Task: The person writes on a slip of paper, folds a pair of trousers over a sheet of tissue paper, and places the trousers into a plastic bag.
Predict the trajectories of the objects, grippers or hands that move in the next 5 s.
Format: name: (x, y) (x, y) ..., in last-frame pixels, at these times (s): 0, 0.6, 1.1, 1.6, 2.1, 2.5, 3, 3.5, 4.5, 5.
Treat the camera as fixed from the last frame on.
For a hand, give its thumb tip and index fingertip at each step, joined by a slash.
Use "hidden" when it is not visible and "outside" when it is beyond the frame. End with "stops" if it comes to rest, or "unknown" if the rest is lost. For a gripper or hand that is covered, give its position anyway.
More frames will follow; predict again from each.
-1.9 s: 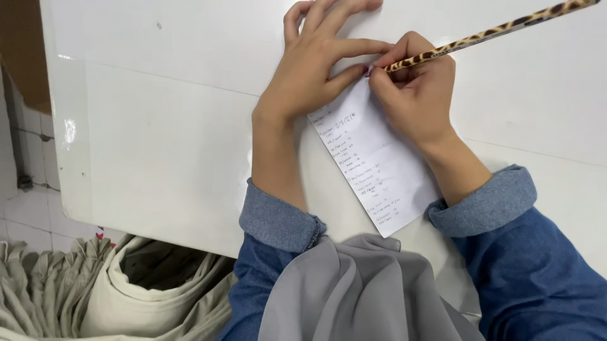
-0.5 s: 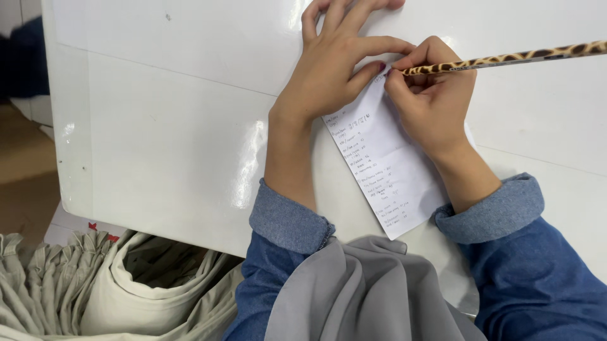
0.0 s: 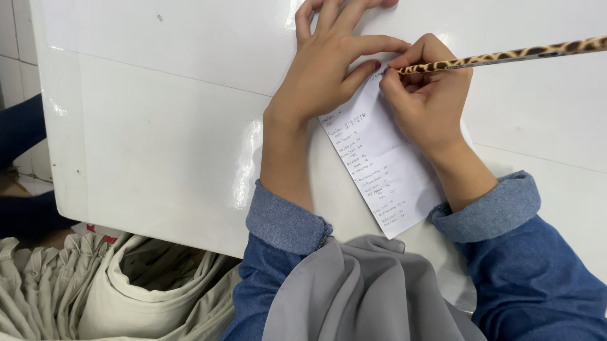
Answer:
giraffe-print pencil: (498, 58) (505, 46) (497, 53) (506, 59) (497, 55) (511, 61) (513, 58) (518, 32) (518, 39) (534, 56)
handwritten paper slip: (387, 157) (392, 153) (383, 154) (385, 155) (386, 154) (393, 155) (393, 154) stops
left hand: (375, 68)/(410, 62) (388, 59)/(416, 50) (380, 57)/(407, 49) (383, 57)/(410, 50) (379, 60)/(407, 48) (390, 61)/(419, 50) (392, 58)/(419, 46) (389, 58)/(421, 38) (390, 56)/(421, 41) (377, 75)/(399, 52)
right hand: (392, 73)/(400, 80) (408, 64)/(414, 73) (398, 62)/(403, 73) (405, 65)/(410, 75) (405, 65)/(410, 74) (418, 64)/(424, 74) (420, 61)/(426, 70) (426, 48)/(433, 59) (424, 47)/(433, 58) (463, 21)/(466, 31)

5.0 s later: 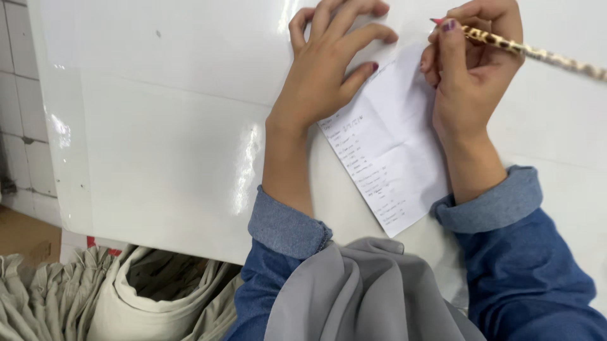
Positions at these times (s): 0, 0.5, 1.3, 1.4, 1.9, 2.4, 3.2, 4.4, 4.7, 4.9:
giraffe-print pencil: (524, 50) (407, 201) (526, 316) (521, 306) (521, 284) hidden hidden hidden hidden hidden
handwritten paper slip: (391, 147) (372, 207) (425, 275) (437, 270) (531, 214) (486, 290) hidden hidden hidden hidden
left hand: (371, 74)/(392, 50) (357, 225)/(358, 200) (373, 244)/(394, 256) (406, 263)/(408, 254) (551, 214)/(527, 215) (480, 268)/(468, 249) outside outside outside outside
right hand: (452, 19)/(456, 28) (388, 193)/(412, 181) (501, 309)/(477, 282) (501, 287)/(468, 269) (543, 317)/(542, 306) (478, 293)/(468, 277) unknown

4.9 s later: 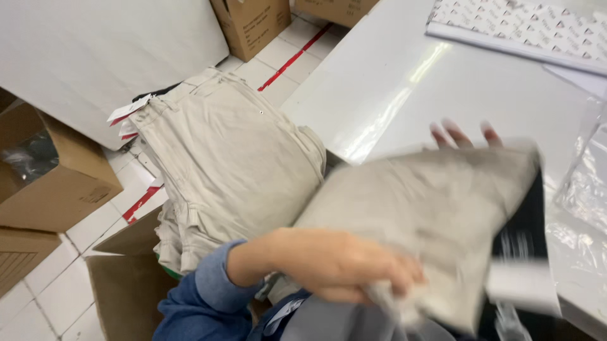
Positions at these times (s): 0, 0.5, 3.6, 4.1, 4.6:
beige trousers: (417, 213) (485, 243) (501, 176) (467, 195) (557, 151)
left hand: (375, 303)/(403, 303) (453, 270)/(529, 207) (324, 122)/(333, 114) unknown
right hand: (500, 141)/(490, 133) (471, 238)/(509, 210) outside outside outside

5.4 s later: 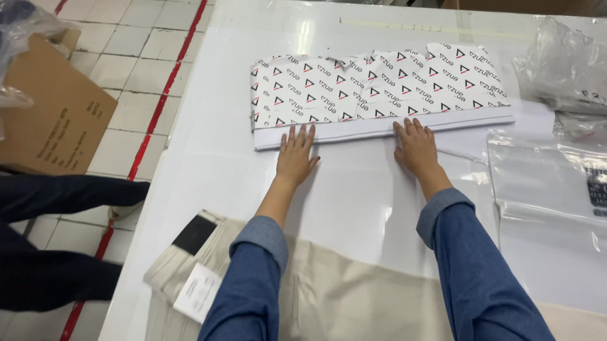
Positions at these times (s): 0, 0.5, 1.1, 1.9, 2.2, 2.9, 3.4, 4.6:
beige trousers: (365, 303) (365, 303) (365, 303) (365, 303) (365, 303) (418, 228) (411, 227) (443, 219)
tissue paper stack with printed cover: (377, 95) (370, 56) (370, 74) (370, 107) stops
white tissue paper sheet: hidden hidden hidden (383, 137) (370, 246) (395, 275) (390, 282) (366, 290)
left hand: (323, 160)/(317, 128) (308, 114)/(309, 103) (302, 130)/(307, 119) (289, 154)/(301, 148) (259, 314)/(279, 296) (250, 329)/(229, 318) (240, 338)/(224, 326) outside
right hand: (396, 152)/(391, 123) (402, 91)/(393, 64) (404, 113)/(393, 96) (449, 139)/(426, 134) (486, 295)/(450, 263) (531, 297)/(561, 287) (532, 301)/(543, 284) (583, 257)/(592, 261)

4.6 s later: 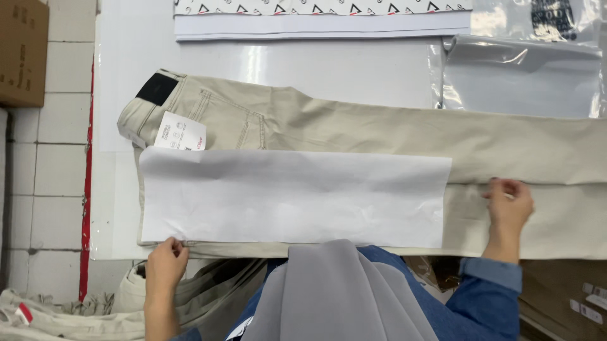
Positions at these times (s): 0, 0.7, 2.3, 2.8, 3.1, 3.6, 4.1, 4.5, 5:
beige trousers: (379, 137) (376, 138) (336, 135) (310, 125) (355, 126) (312, 127) (307, 127) (305, 128) (311, 124)
white tissue paper sheet: (294, 197) (290, 200) (292, 194) (276, 192) (280, 189) (291, 190) (288, 190) (290, 191) (298, 184)
thread snips with blue cord: hidden hidden (332, 116) (316, 92) (313, 124) (268, 191) (267, 191) (270, 193) (274, 197)
left hand: (184, 256)/(178, 265) (190, 256)/(187, 262) (191, 256)/(188, 253) (195, 252)/(192, 256) (193, 250)/(186, 253) (178, 251)/(167, 248) (181, 253)/(168, 250) (170, 256)/(162, 254) (195, 248)/(192, 247)
right hand: (495, 182)/(502, 186) (416, 101)/(411, 97) unknown

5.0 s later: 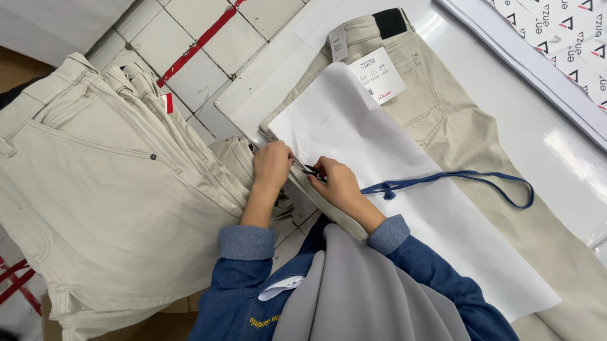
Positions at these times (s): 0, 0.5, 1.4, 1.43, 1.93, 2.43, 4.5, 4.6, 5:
beige trousers: (469, 161) (469, 162) (507, 176) (507, 176) (507, 176) (507, 176) (423, 245) (416, 241) (435, 249)
thread snips with blue cord: (385, 187) (380, 180) (450, 195) (460, 204) outside (582, 172) (606, 226) stops
left hand: (292, 167)/(291, 164) (291, 163)/(289, 164) (305, 153)/(296, 142) (307, 148)/(298, 146) (527, 162)/(534, 145) outside (244, 136)/(257, 129) (244, 137)/(255, 132) (253, 138)/(263, 127)
right hand: (313, 183)/(316, 176) (301, 172)/(307, 170) (451, 220)/(446, 214) (494, 227)/(487, 221) (570, 189)/(588, 183) (539, 154)/(540, 149) unknown

